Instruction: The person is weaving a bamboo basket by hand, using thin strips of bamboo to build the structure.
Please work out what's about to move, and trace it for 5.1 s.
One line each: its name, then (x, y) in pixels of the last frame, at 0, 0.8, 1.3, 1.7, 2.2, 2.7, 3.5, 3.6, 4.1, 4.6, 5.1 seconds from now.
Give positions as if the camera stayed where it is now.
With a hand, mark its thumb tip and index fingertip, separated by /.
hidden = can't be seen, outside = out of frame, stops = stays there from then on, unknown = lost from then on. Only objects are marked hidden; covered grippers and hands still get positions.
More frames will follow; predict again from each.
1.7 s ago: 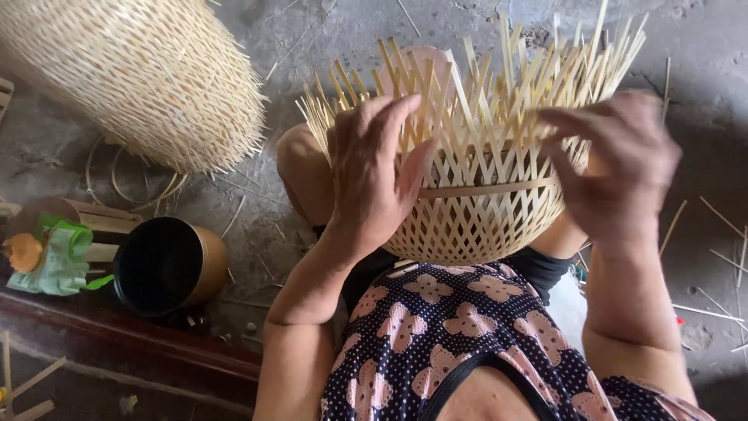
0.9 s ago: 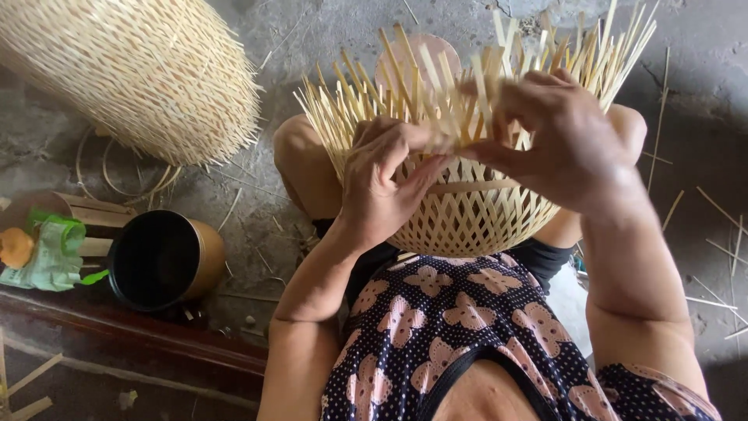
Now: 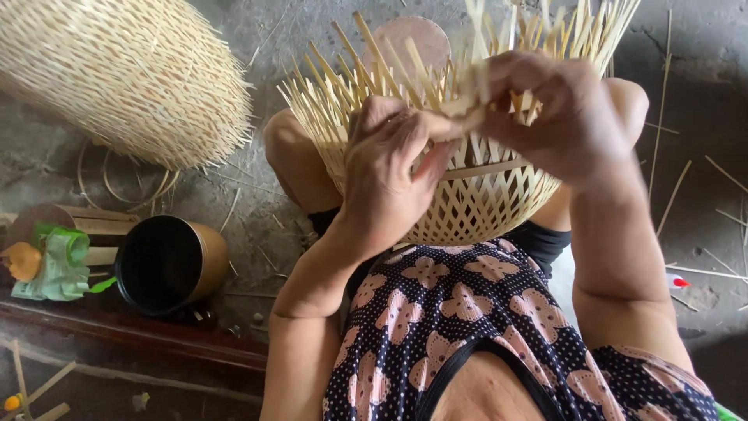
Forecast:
unfinished woven bamboo basket: (456, 146) (467, 145) (487, 143) (486, 142) (484, 138) (478, 141) (473, 141) (474, 141) (460, 142) (448, 148) (434, 137)
left hand: (457, 138)/(446, 126) (490, 139)/(495, 135) (493, 128)/(498, 114) (486, 115)/(484, 100) (482, 116)/(478, 100) (482, 119)/(475, 103) (484, 126)/(478, 106) (484, 126)/(478, 104) (471, 119)/(446, 58) (434, 209)/(419, 185) (396, 171)/(373, 153)
right hand: (484, 122)/(491, 79) (502, 112)/(513, 62) (594, 89)/(611, 85) (585, 105)/(586, 107) (498, 174)/(501, 156) (487, 184)/(487, 187) (479, 200)/(475, 194) (479, 199)/(478, 189) (516, 162)/(520, 161) (478, 148)/(476, 134) (463, 202)/(467, 200)

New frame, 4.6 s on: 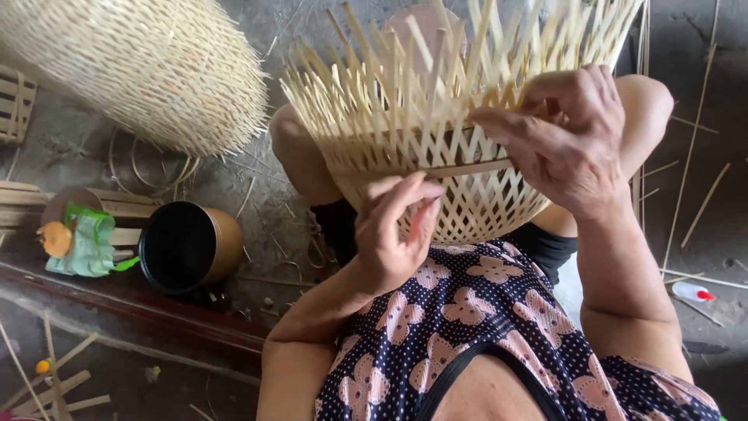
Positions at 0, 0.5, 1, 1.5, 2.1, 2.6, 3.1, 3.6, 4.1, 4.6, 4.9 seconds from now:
unfinished woven bamboo basket: (450, 131) (435, 119) (437, 120) (454, 118) (460, 117) (475, 118) (497, 115) (492, 112) (490, 114) (470, 122) (437, 129)
left hand: (435, 195)/(415, 171) (395, 155)/(367, 136) (403, 142)/(379, 111) (398, 140)/(382, 116) (402, 132)/(388, 103) (404, 145)/(391, 120) (448, 137)/(454, 125) (513, 109)/(547, 100) (508, 109)/(535, 92) (387, 122)/(384, 113) (356, 148)/(346, 138)
right hand: (483, 130)/(480, 115) (468, 188)/(469, 186) (481, 173)/(482, 180) (578, 173)/(579, 168) (490, 186)/(496, 192) (547, 196)/(555, 199) (565, 174)/(583, 136) (562, 173)/(568, 136) (550, 170)/(558, 132) (574, 163)/(592, 134) (532, 178)/(556, 116)

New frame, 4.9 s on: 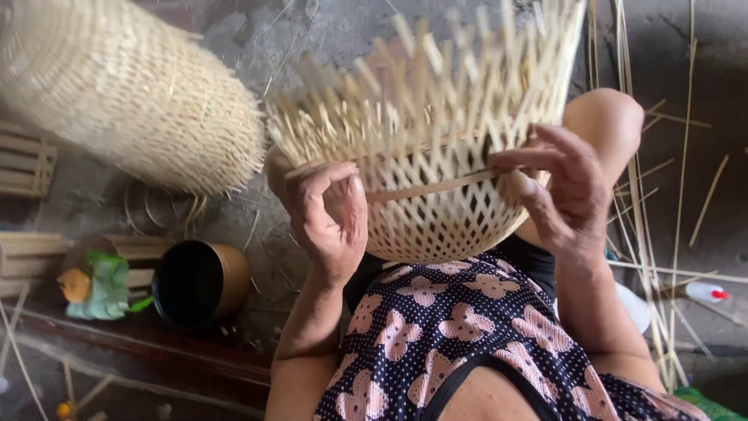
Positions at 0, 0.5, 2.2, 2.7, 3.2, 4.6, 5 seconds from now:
unfinished woven bamboo basket: (427, 152) (378, 170) hidden hidden (460, 86) (377, 147) (383, 151)
long thin bamboo strip: hidden hidden hidden outside hidden (492, 144) (552, 66)
left hand: (356, 175)/(344, 167) (306, 192)/(287, 184) unknown
right hand: (521, 190)/(536, 132) (574, 136)/(574, 130) (698, 179)/(699, 181) (710, 190)/(710, 195) (658, 117)/(662, 102) (466, 192)/(462, 170) (574, 98)/(576, 100)

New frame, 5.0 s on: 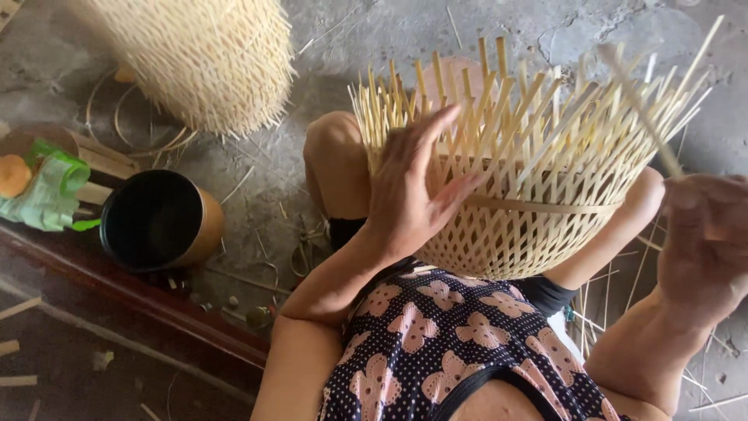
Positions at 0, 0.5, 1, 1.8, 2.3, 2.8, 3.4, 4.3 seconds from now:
unfinished woven bamboo basket: (508, 175) (511, 179) (512, 177) (505, 177) (506, 176) (514, 170) (523, 172) (507, 171)
long thin bamboo strip: (666, 158) (669, 156) (676, 159) (628, 167) (579, 171) (580, 163) (711, 199) (702, 196)
left hand: (483, 174)/(454, 118) (492, 168)/(469, 131) (504, 170)/(491, 106) (505, 174)/(503, 153) (497, 189)/(456, 123) (507, 185)/(495, 148) (529, 176)/(528, 153) (535, 173)/(518, 162)
right hand: (678, 195)/(675, 197) (680, 184)/(678, 187) (684, 175)/(682, 182) (577, 163)/(583, 163) (565, 166)/(581, 169) (560, 162)/(583, 161) (615, 171)/(629, 164) (573, 141)/(603, 122)

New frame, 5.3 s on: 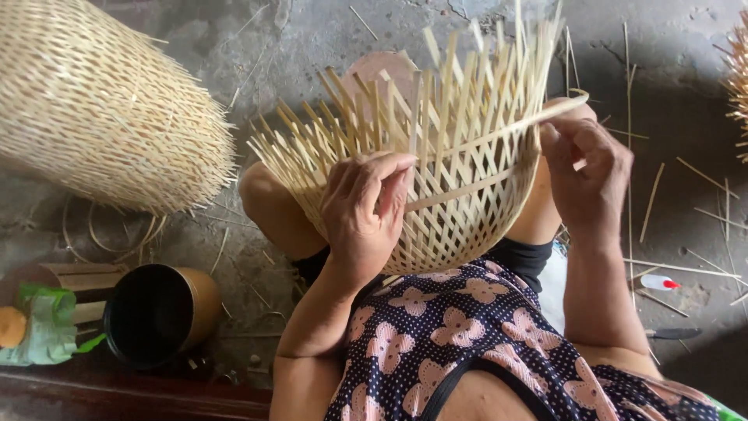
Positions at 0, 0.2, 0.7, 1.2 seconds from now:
long thin bamboo strip: (549, 113) (624, 120) (621, 123) (592, 148)
right hand: (544, 136)/(550, 129) (536, 147)/(541, 130) (466, 115)/(498, 104) (549, 152)/(555, 147)

